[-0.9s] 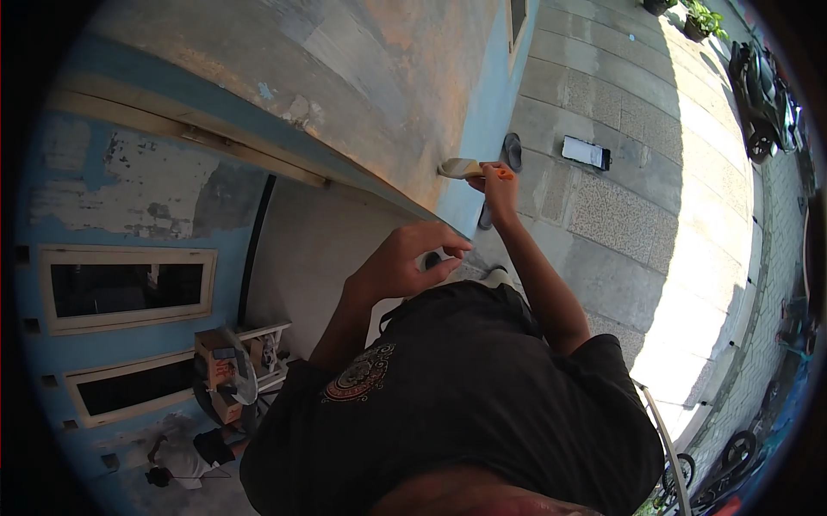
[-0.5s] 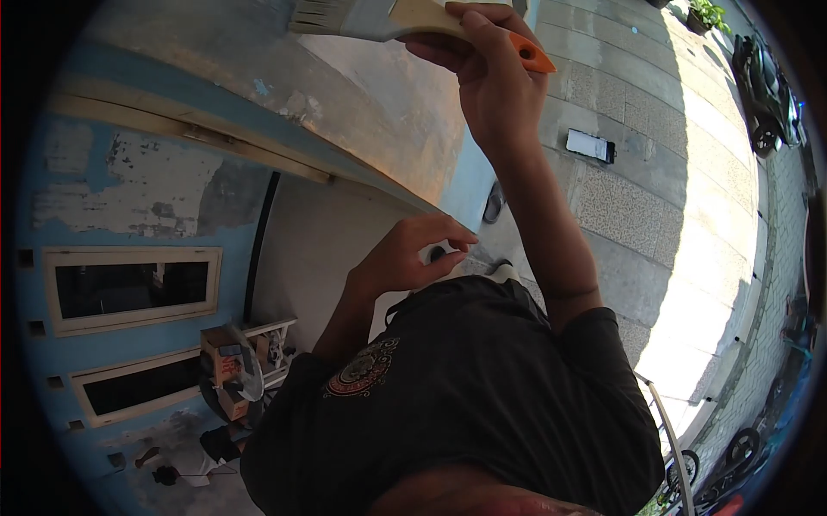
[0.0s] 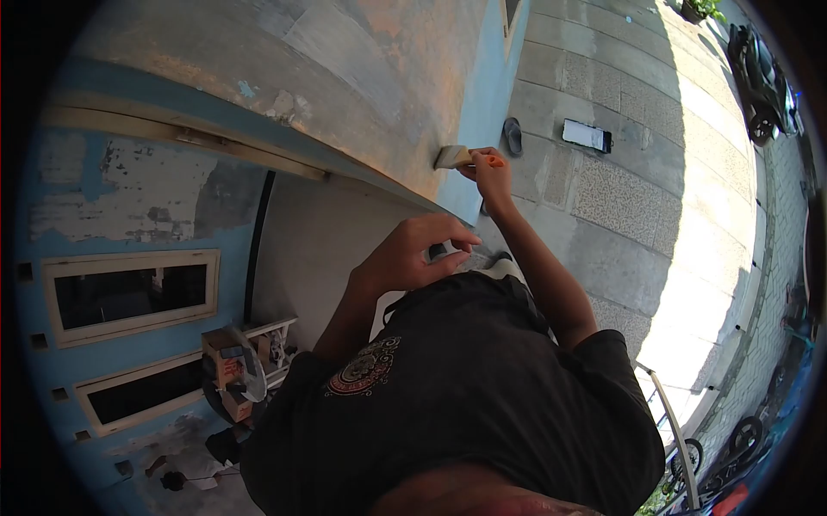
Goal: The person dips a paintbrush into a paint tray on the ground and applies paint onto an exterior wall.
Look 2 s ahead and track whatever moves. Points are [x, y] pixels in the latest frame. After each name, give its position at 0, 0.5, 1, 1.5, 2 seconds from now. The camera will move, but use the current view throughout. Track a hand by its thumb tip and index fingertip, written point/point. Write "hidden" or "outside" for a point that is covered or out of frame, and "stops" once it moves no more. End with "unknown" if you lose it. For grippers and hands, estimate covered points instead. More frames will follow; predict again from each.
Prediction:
paintbrush with orange-tipped handle: [465, 157] [440, 79] [457, 80] [480, 162] hidden
right hand: [477, 149]/[472, 150] [459, 92]/[449, 88] [468, 77]/[458, 78] [487, 150]/[480, 151] outside

